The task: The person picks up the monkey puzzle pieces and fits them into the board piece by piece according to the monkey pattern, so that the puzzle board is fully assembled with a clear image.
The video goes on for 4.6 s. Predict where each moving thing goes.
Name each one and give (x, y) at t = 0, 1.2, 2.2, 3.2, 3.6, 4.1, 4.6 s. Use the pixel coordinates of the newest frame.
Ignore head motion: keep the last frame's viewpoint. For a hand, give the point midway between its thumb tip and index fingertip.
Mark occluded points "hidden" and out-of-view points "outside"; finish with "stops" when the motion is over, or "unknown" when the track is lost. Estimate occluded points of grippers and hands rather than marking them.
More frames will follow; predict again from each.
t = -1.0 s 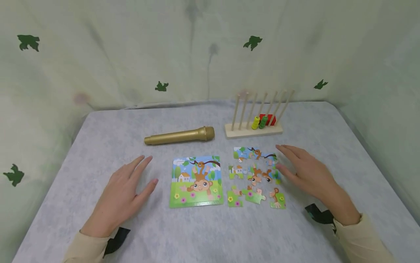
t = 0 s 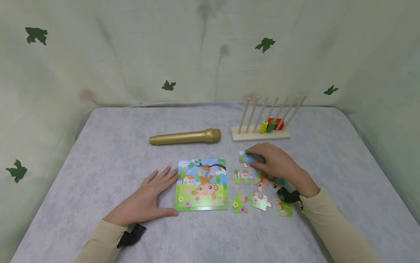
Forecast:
puzzle corner piece with cloud and treetop: (245, 157) (241, 155) (220, 156) (194, 165) (187, 167) stops
right hand: (242, 159) (236, 158) (216, 160) (191, 169) (187, 173) stops

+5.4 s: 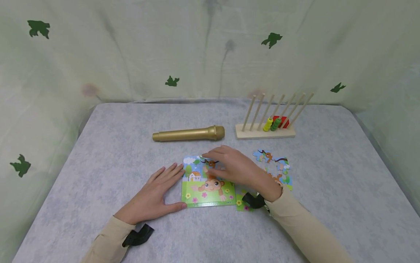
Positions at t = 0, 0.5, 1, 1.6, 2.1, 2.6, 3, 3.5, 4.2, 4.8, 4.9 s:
puzzle piece with branch and monkey tail: (263, 156) (263, 156) (263, 156) (263, 156) (263, 156) (263, 156) (263, 154) (263, 155) (260, 155) (256, 153) (254, 152)
right hand: (199, 166) (210, 165) (218, 166) (232, 158) (244, 154) (248, 155) (252, 155) (256, 156) (255, 156) (250, 154) (249, 154)

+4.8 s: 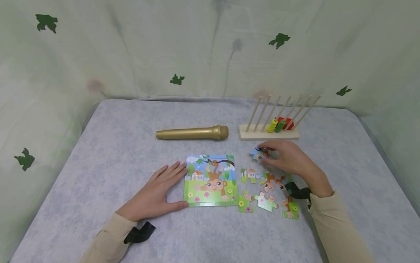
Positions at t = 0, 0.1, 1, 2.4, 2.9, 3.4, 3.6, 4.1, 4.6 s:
puzzle piece with branch and monkey tail: (260, 154) (258, 153) (241, 150) (217, 159) (212, 162) stops
right hand: (253, 155) (252, 155) (235, 153) (213, 163) (208, 167) (205, 168) stops

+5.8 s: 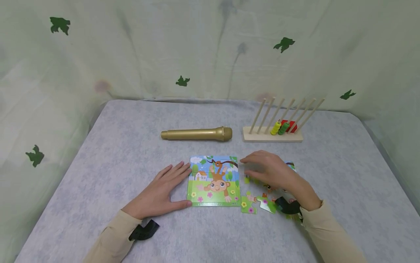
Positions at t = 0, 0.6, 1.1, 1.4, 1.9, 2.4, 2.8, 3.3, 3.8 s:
right hand: (237, 169) (252, 167) (260, 165) (264, 165) (269, 165) (272, 168) (272, 169) (277, 170) (278, 171)

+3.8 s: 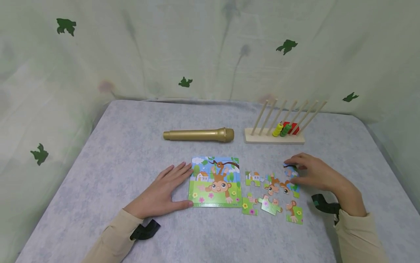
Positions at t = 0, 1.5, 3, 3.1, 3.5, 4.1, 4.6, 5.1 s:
puzzle corner piece with dark branch and sky: (291, 170) (277, 163) (244, 159) (240, 160) (235, 164) stops
right hand: (279, 173) (268, 166) (234, 162) (232, 163) (226, 167) (220, 170) (219, 171) (221, 167)

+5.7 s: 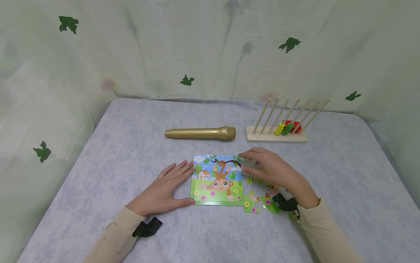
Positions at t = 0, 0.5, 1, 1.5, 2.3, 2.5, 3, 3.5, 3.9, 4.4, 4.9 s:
puzzle piece with little house: (255, 178) (255, 178) (255, 178) (255, 176) (253, 176) (251, 174) (241, 172) (229, 172) (223, 172) (214, 174) (206, 177)
right hand: (235, 164) (242, 169) (247, 175) (249, 179) (245, 176) (243, 174) (234, 172) (222, 172) (216, 172) (207, 175) (201, 177)

